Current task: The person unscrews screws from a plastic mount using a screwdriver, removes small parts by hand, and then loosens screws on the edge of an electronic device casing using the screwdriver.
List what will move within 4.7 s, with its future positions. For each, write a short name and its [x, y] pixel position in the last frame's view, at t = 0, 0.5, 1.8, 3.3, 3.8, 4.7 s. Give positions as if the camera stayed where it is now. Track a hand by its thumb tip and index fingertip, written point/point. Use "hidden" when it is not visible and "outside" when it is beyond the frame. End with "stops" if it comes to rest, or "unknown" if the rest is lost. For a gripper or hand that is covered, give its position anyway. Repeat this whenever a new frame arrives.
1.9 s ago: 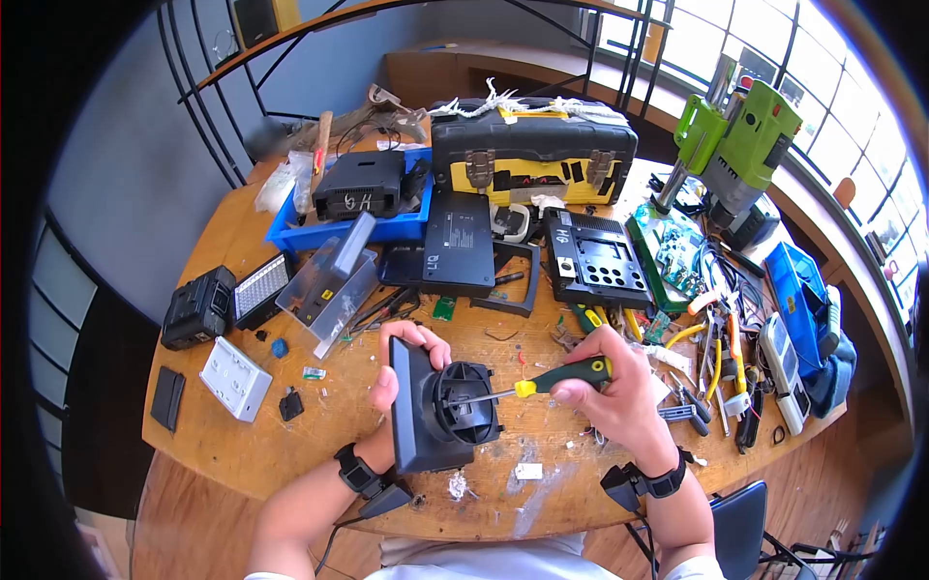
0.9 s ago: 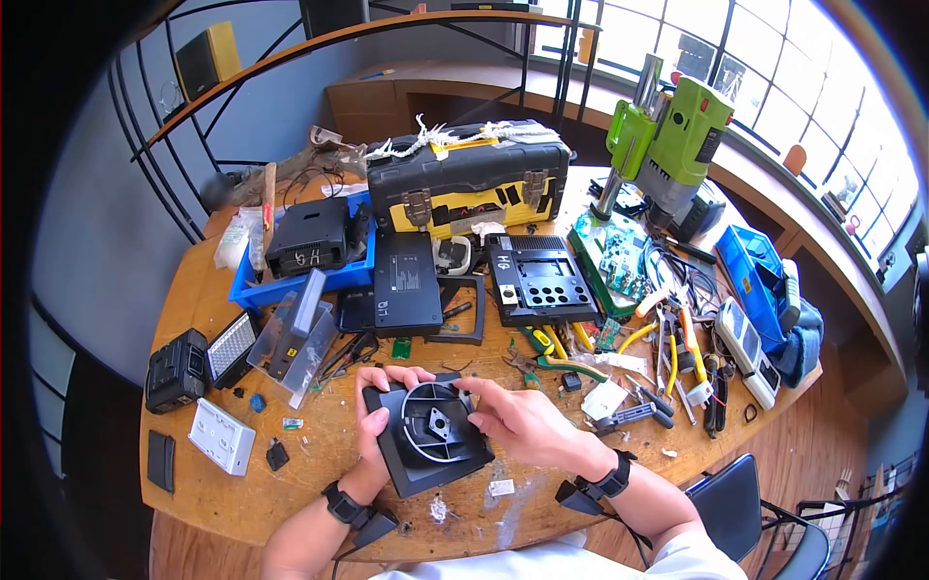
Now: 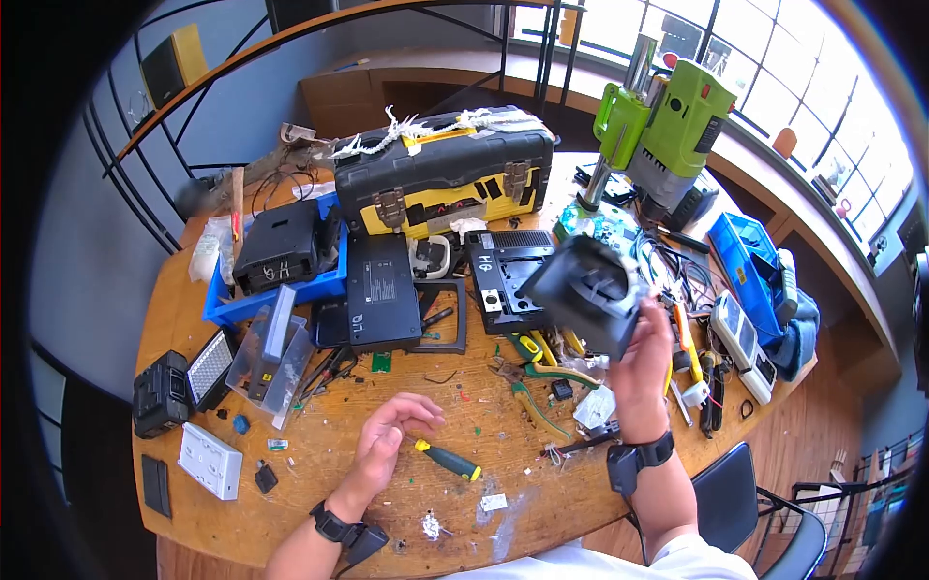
black square plastic mount with round ring: [588, 290] [671, 267] [677, 274] stops
left hand: [391, 429]/[425, 411] [425, 447]/[439, 441] [424, 424]/[429, 427] [431, 429]/[431, 426] [431, 427]/[433, 427] [376, 391]/[374, 366]
right hand: [647, 302]/[638, 291] [695, 306]/[687, 293] [457, 484]/[432, 415] [462, 472]/[434, 436] stops

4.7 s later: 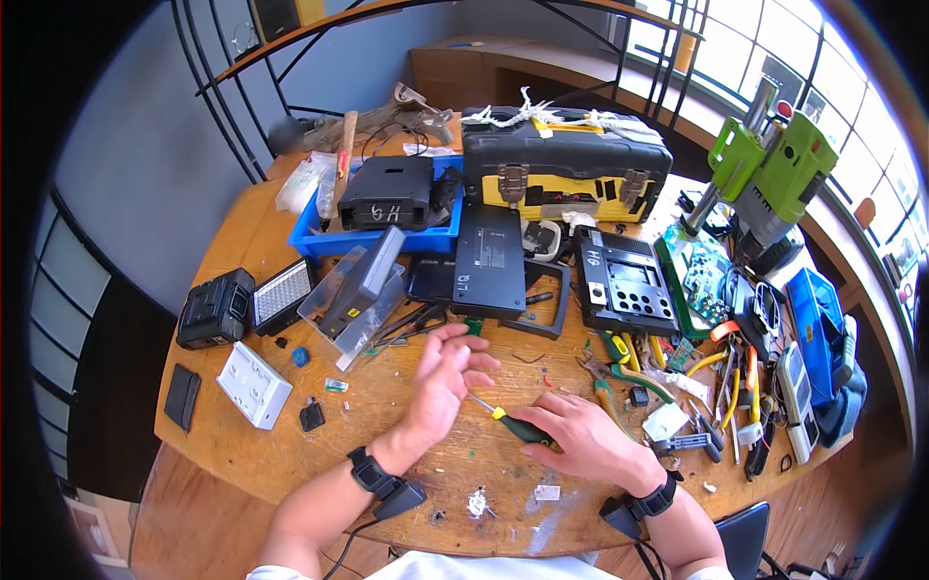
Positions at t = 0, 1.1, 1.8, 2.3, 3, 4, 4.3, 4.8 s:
green and yellow screwdriver: [521, 428] [519, 431] [536, 412] [570, 393] [543, 415] [608, 382] [581, 389] [601, 372]
flat black rectangular device casing: [489, 258] [496, 267] [472, 343] [504, 416] [492, 413] [472, 432] [467, 429] [489, 455]
left hand: [468, 353]/[469, 329] [472, 283]/[465, 285] [421, 389]/[463, 345] [473, 422]/[498, 370] [466, 400]/[468, 328] [439, 335]/[449, 352] [436, 320]/[459, 346] [480, 374]/[491, 395]
right hand: [530, 448]/[517, 412] [534, 451]/[521, 416] [547, 433]/[533, 402] [562, 387]/[564, 375] [528, 429]/[531, 395] [639, 365]/[619, 362] [604, 376]/[589, 375] [618, 364]/[612, 355]

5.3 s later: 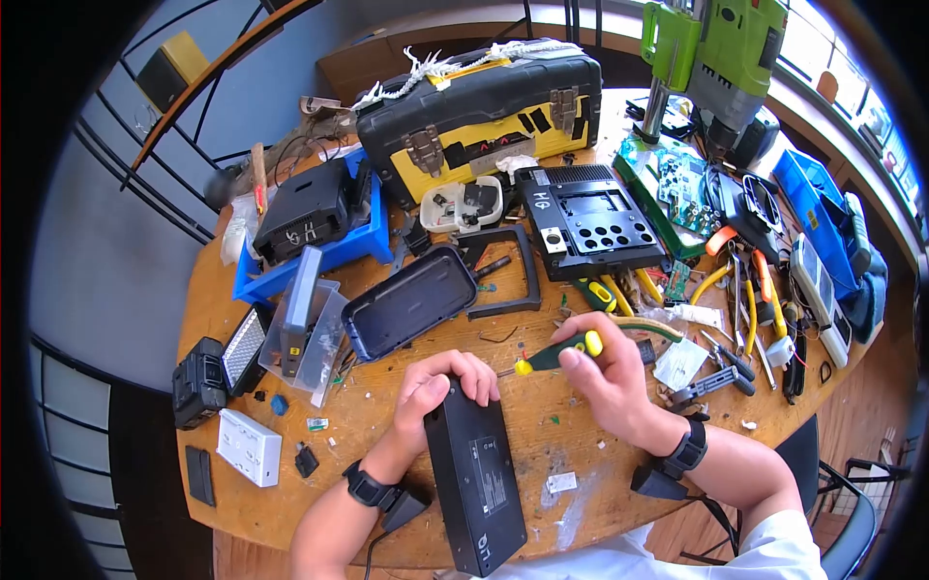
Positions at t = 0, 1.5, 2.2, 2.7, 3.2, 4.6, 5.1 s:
green and yellow screwdriver: [550, 357] [573, 350] [575, 342] [570, 349] [570, 344] [561, 349] [560, 349]
flat black rectangular device casing: [476, 473] [449, 441] [450, 464] [461, 481] [458, 469] stops
left hand: [441, 384]/[470, 398] [429, 378]/[452, 401] [416, 382]/[442, 404] [431, 398]/[450, 420] [416, 375]/[437, 401] [395, 346]/[426, 396] [394, 346]/[425, 396]
right hand: [560, 350]/[560, 337] [602, 328]/[586, 325] [601, 321]/[586, 314] [593, 322]/[577, 320] [595, 322]/[577, 319] [580, 340]/[578, 322] [580, 339]/[577, 322]

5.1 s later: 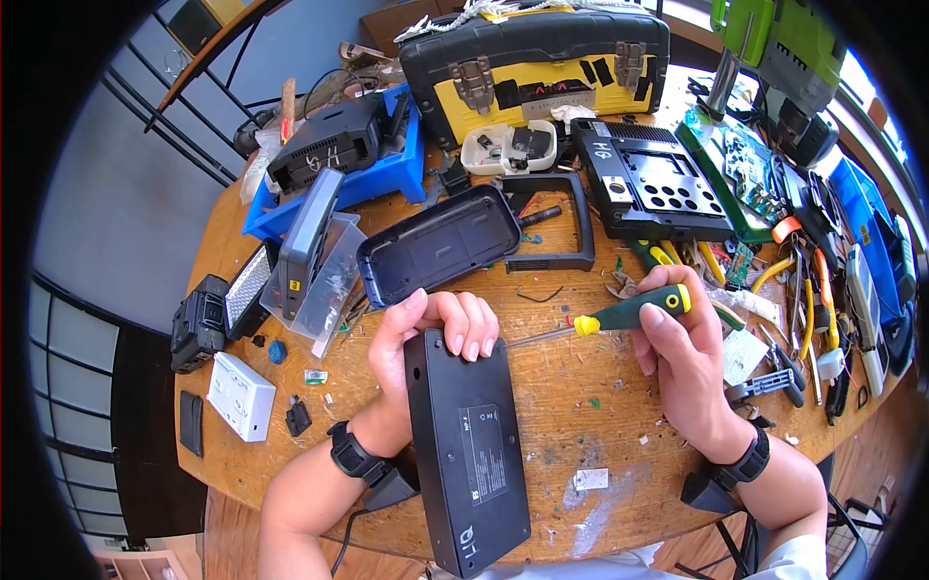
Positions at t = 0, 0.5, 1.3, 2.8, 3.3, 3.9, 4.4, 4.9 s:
green and yellow screwdriver: [620, 315] [621, 316] [619, 315] [616, 336] [605, 329] [624, 319] [615, 332] [623, 328]
left hand: [413, 287]/[444, 354] [413, 290]/[446, 353] [413, 291]/[445, 354] [432, 294]/[457, 354] unknown
right hand: [648, 305]/[642, 286] [646, 306]/[642, 285] [645, 304]/[642, 285] [627, 318]/[638, 281] [607, 334]/[624, 298] [641, 313]/[655, 290] [626, 333]/[642, 314] [638, 324]/[657, 307]

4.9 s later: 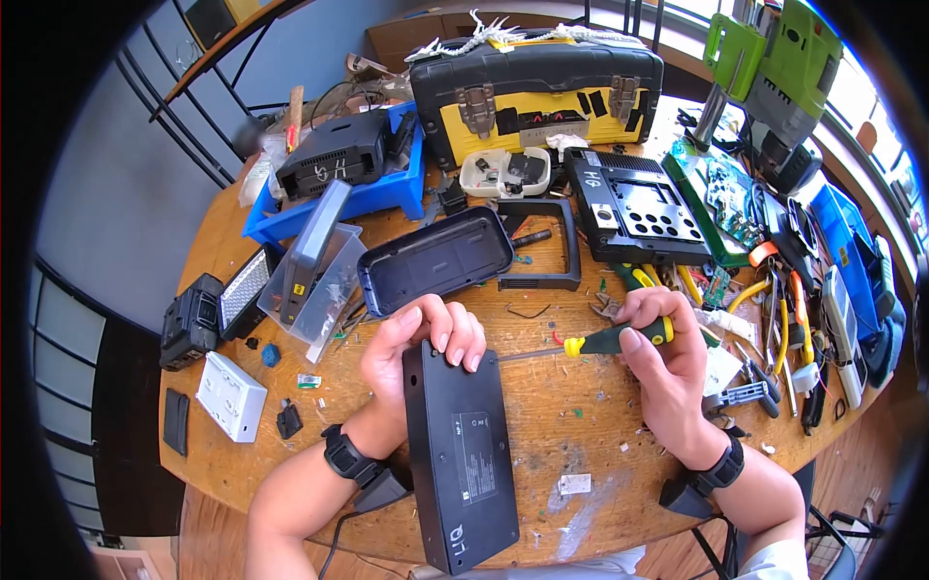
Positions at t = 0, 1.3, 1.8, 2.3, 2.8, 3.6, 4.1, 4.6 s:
green and yellow screwdriver: [607, 341] [597, 356] [593, 354] [597, 357] [594, 342] stops
right hand: [620, 337]/[638, 322] [615, 363]/[604, 333] [599, 370]/[597, 362] [610, 346]/[614, 321] [607, 345]/[607, 310] [611, 331]/[603, 324] [612, 330]/[601, 308] [612, 322]/[602, 314]

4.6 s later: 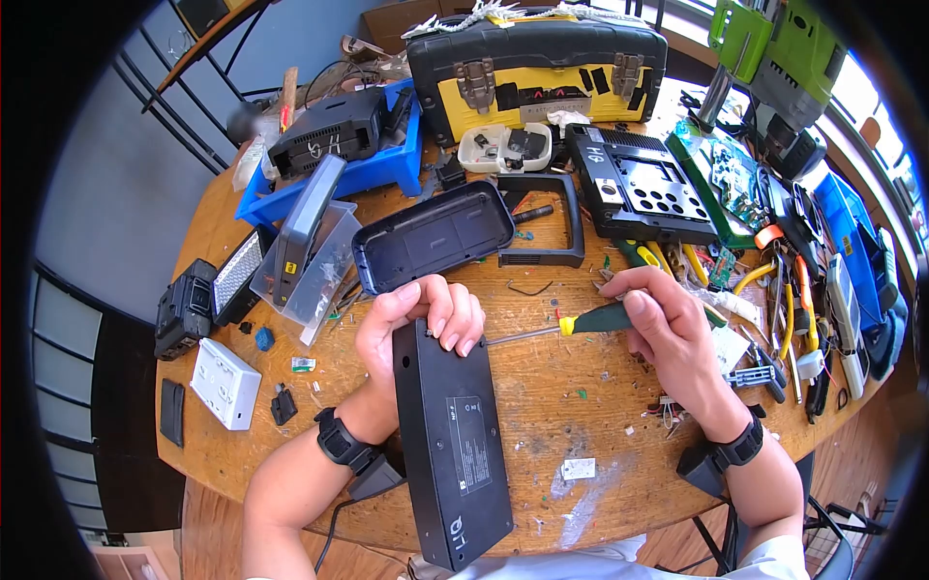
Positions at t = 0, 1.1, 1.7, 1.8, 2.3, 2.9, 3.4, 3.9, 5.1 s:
right hand: [619, 299]/[607, 291] [618, 304]/[605, 269] [616, 323]/[607, 280] [613, 311]/[607, 271] [614, 316]/[615, 266] [630, 293]/[610, 296] [625, 293]/[608, 266] [616, 295]/[605, 272] [625, 297]/[624, 250]

